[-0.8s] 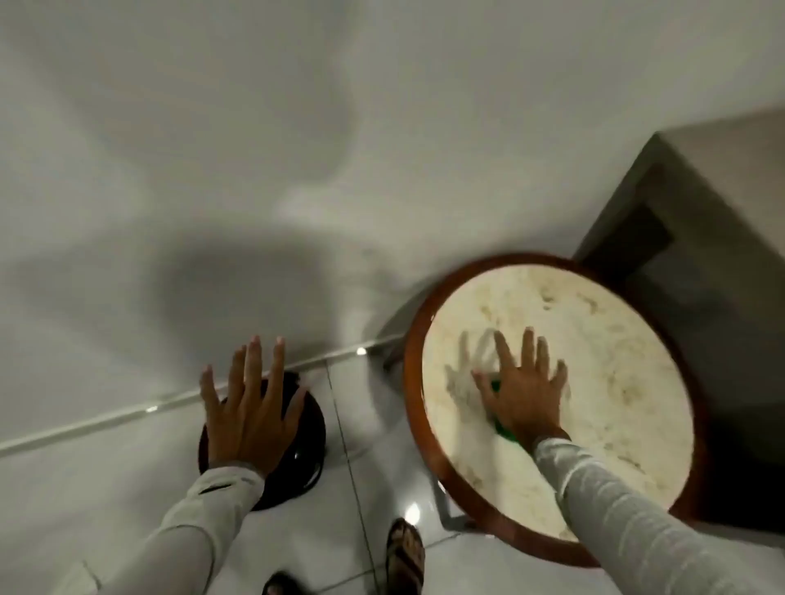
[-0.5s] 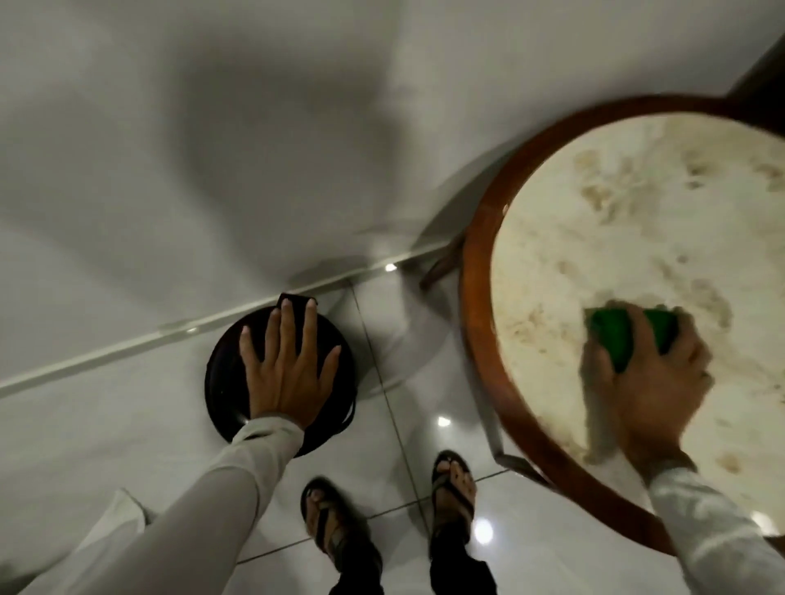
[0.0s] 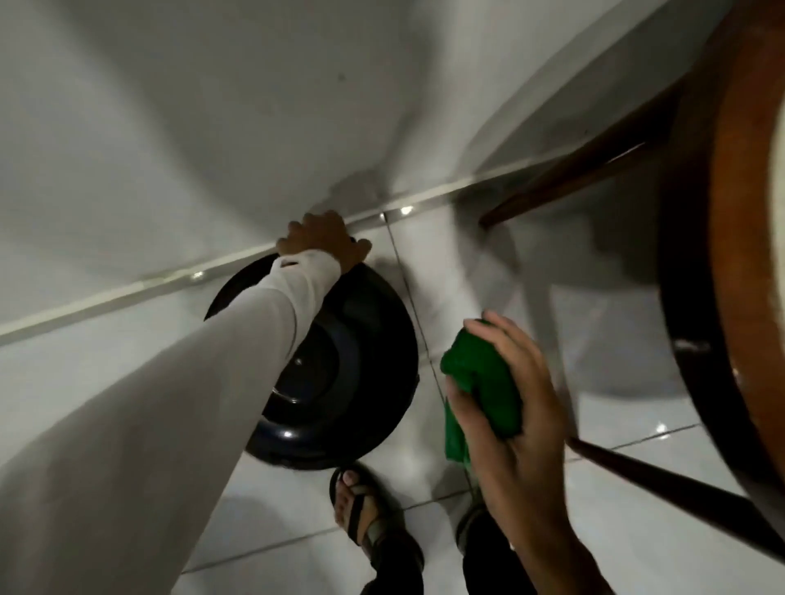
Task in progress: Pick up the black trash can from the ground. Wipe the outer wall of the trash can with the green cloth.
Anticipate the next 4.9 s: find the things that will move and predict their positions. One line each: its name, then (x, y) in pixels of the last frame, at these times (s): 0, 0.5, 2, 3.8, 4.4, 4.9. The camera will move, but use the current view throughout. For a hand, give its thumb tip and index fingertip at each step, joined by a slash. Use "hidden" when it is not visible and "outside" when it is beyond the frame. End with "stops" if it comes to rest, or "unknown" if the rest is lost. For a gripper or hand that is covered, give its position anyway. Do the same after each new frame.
black trash can: (321, 362) (290, 447) (328, 490) (327, 493) (309, 489) (311, 506)
green cloth: (481, 386) (414, 452) (323, 454) (356, 418) (394, 456) (387, 419)
left hand: (366, 242)/(334, 232) (241, 426)/(226, 449) (242, 457)/(242, 419) (214, 490)/(231, 489) (234, 517)/(190, 485) (271, 552)/(230, 505)
right hand: (444, 381)/(464, 323) (389, 444)/(388, 396) (312, 467)/(294, 436) (350, 426)/(336, 415) (377, 459)/(383, 432) (386, 416)/(379, 397)

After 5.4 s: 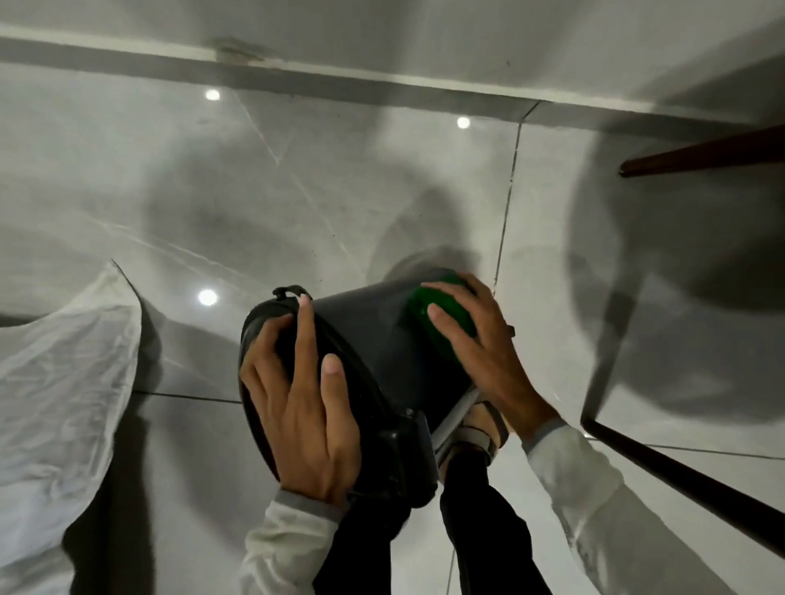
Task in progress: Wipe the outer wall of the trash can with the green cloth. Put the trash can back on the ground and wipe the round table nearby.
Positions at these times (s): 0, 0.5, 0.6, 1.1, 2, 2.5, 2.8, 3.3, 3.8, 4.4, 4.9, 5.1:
black trash can: (368, 374) (375, 379) (380, 384) (383, 402) (395, 422) (392, 409) (393, 412) (409, 416) (434, 449) (440, 423) (444, 288) (441, 264)
green cloth: (442, 312) (452, 295) (395, 338) (384, 331) (410, 337) (429, 390) (442, 400) (492, 332) (466, 322) (529, 346) (707, 234) outside
left hand: (319, 361)/(297, 305) (349, 373)/(321, 314) (340, 366)/(296, 309) (363, 386)/(327, 326) (388, 406)/(361, 337) (349, 379)/(335, 321) (357, 387)/(341, 334) (407, 384)/(387, 327) (465, 430)/(431, 357) (485, 342)/(438, 338) (416, 130)/(356, 172) (393, 116)/(343, 148)
right hand: (427, 311)/(420, 290) (441, 287)/(436, 276) (383, 351)/(363, 320) (378, 341)/(352, 311) (413, 342)/(393, 320) (423, 419)/(385, 386) (448, 428)/(416, 423) (484, 330)/(474, 310) (459, 310)/(454, 304) (531, 340)/(526, 326) (739, 230)/(700, 190) outside

